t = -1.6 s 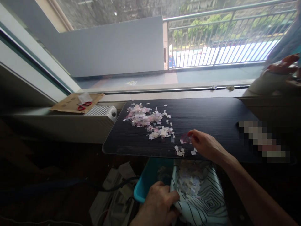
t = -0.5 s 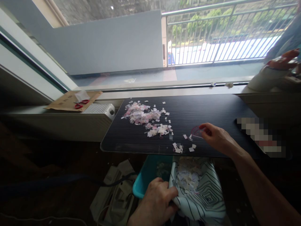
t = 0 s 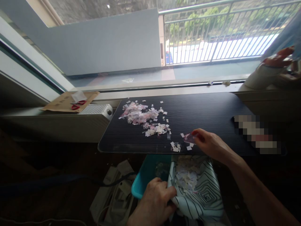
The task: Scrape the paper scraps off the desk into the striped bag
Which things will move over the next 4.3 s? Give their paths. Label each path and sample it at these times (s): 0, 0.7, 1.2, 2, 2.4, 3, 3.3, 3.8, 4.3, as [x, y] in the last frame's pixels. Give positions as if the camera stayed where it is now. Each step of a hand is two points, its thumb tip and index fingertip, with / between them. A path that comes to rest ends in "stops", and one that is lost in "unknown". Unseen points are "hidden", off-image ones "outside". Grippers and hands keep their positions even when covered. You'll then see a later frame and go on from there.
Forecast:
pink transparent protractor: [190, 138] [194, 133] [188, 132] [198, 140] [198, 143] [191, 153] [190, 144] [186, 141] [184, 148]
right hand: [199, 138]/[194, 135] [201, 134]/[197, 131] [195, 133]/[191, 129] [206, 139]/[202, 136] [205, 145]/[201, 142] [198, 154]/[194, 153] [199, 146]/[194, 144] [194, 144]/[189, 141] [192, 149]/[186, 148]

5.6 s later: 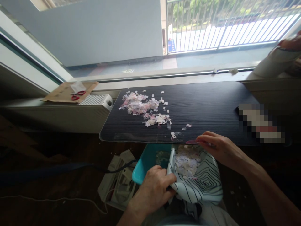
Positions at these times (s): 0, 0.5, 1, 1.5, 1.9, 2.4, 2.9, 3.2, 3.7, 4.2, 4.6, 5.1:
pink transparent protractor: [192, 143] [179, 134] [179, 134] [179, 133] [177, 137] [197, 125] [197, 130] [198, 133] [197, 135] [189, 124] [185, 131] [176, 139]
striped bag: [195, 174] [192, 173] [187, 172] [186, 171] [186, 172] [190, 174] [194, 174] [194, 174] [196, 175] [203, 179] [211, 183] [212, 184]
teal plastic bin: [151, 161] [149, 162] [146, 162] [145, 161] [145, 162] [147, 163] [151, 162] [151, 162] [152, 161] [158, 161] [165, 158] [165, 159]
small cluster of paper scraps: [178, 133] [174, 135] [174, 138] [175, 137] [181, 130] [184, 129] [184, 131] [184, 132] [184, 133] [183, 133] [177, 139] [174, 143]
left hand: [172, 185]/[171, 187] [172, 188]/[170, 187] [167, 185]/[166, 185] [165, 184]/[164, 184] [165, 185]/[164, 186] [170, 187]/[168, 189] [171, 186]/[171, 188] [172, 186]/[171, 189] [174, 186]/[172, 189] [180, 192]/[177, 191] [187, 195]/[182, 190] [188, 194]/[183, 189]
right hand: [201, 142]/[195, 141] [188, 136]/[184, 135] [187, 135]/[183, 135] [187, 136]/[183, 135] [187, 140]/[183, 139] [203, 128]/[200, 125] [207, 132]/[202, 129] [206, 134]/[203, 133] [206, 137]/[203, 136] [195, 126]/[192, 125] [191, 133]/[188, 133] [185, 139]/[180, 140]

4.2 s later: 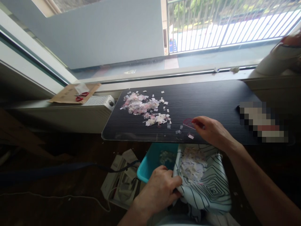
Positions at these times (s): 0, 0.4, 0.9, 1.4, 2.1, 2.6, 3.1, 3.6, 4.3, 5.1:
pink transparent protractor: [189, 123] [184, 130] [176, 138] [200, 137] [194, 136] [192, 134] [197, 138] [199, 138] [191, 142] [175, 124]
striped bag: [202, 178] [210, 181] [212, 183] [210, 179] [210, 178] [211, 179] [202, 175] [195, 171] [199, 173] [207, 177]
teal plastic bin: [158, 160] [165, 157] [165, 157] [164, 157] [164, 157] [165, 157] [159, 157] [153, 157] [155, 156] [163, 155]
small cluster of paper scraps: [183, 132] [176, 138] [174, 142] [191, 137] [190, 140] [187, 134] [191, 140] [191, 141] [189, 144] hidden
left hand: [180, 191]/[176, 189] [186, 193]/[181, 188] [187, 193]/[182, 187] [187, 191]/[181, 186] [186, 191]/[181, 187] [187, 192]/[182, 187] [180, 186]/[176, 184] [175, 180]/[172, 180] [178, 184]/[174, 182] [184, 187]/[179, 180]
right hand: [195, 125]/[192, 124] [191, 132]/[187, 132] [184, 138]/[180, 139] [205, 139]/[204, 137] [203, 137]/[199, 137] [201, 135]/[196, 135] [206, 139]/[201, 139] [207, 140]/[203, 140] [201, 140]/[198, 144] [180, 128]/[178, 128]

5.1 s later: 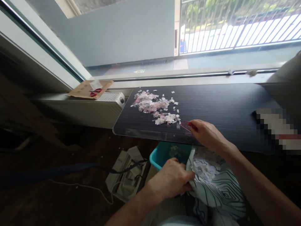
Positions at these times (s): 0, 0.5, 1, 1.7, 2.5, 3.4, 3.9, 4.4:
pink transparent protractor: [185, 125] [178, 136] [184, 138] [182, 140] [192, 123] [202, 112] [182, 110] [187, 114]
striped bag: [216, 182] [217, 184] [219, 187] [218, 187] [207, 174] [193, 163] [191, 161] [189, 160]
teal plastic bin: [170, 154] [170, 155] [172, 155] [170, 155] [162, 162] [156, 161] [154, 159] [152, 156]
left hand: [192, 188]/[187, 181] [192, 188]/[187, 181] [194, 189]/[189, 182] [193, 190]/[188, 182] [189, 189]/[185, 182] [177, 181]/[175, 173] unknown
right hand: [190, 129]/[188, 129] [186, 135]/[182, 136] [194, 140]/[190, 140] [192, 141]/[187, 141] [199, 128]/[196, 124] [204, 119]/[204, 111] [187, 112]/[186, 109] [192, 115]/[189, 112]

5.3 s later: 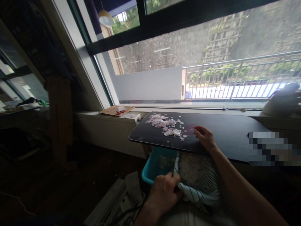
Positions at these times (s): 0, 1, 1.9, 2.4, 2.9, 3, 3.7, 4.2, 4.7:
pink transparent protractor: [190, 130] [191, 130] [190, 133] [194, 132] [193, 136] [193, 137] [189, 133] stops
right hand: [195, 131]/[194, 129] [196, 130]/[196, 129] [194, 132]/[193, 131] [198, 132]/[197, 132] [199, 134]/[197, 135] [199, 134]/[197, 136] [194, 134]/[192, 133] stops

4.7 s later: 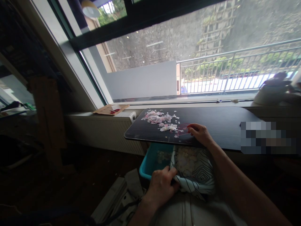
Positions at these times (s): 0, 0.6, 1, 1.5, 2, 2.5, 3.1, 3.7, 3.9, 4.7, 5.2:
pink transparent protractor: [184, 129] [185, 129] [187, 124] [183, 128] [182, 131] [176, 133] [182, 134] [174, 135] [178, 139] [179, 140] [173, 142]
striped bag: [193, 170] [193, 170] [193, 170] [193, 170] [193, 170] [195, 170] [200, 173] [199, 173] stops
teal plastic bin: [157, 159] [157, 159] [157, 159] [157, 160] [157, 160] [159, 161] [163, 161] stops
left hand: [176, 183]/[175, 179] [176, 183]/[175, 178] [177, 183]/[175, 179] [177, 183]/[176, 178] [177, 183]/[175, 179] [179, 184]/[177, 179] [185, 185]/[181, 180] stops
right hand: [189, 128]/[186, 128] [190, 128]/[188, 127] [192, 125]/[191, 125] [187, 129]/[186, 128] [187, 130]/[185, 130] [183, 134]/[181, 133] [187, 136]/[185, 136] [179, 138]/[178, 137] [183, 139]/[182, 139] [186, 142]/[184, 142] [181, 144]/[179, 144]

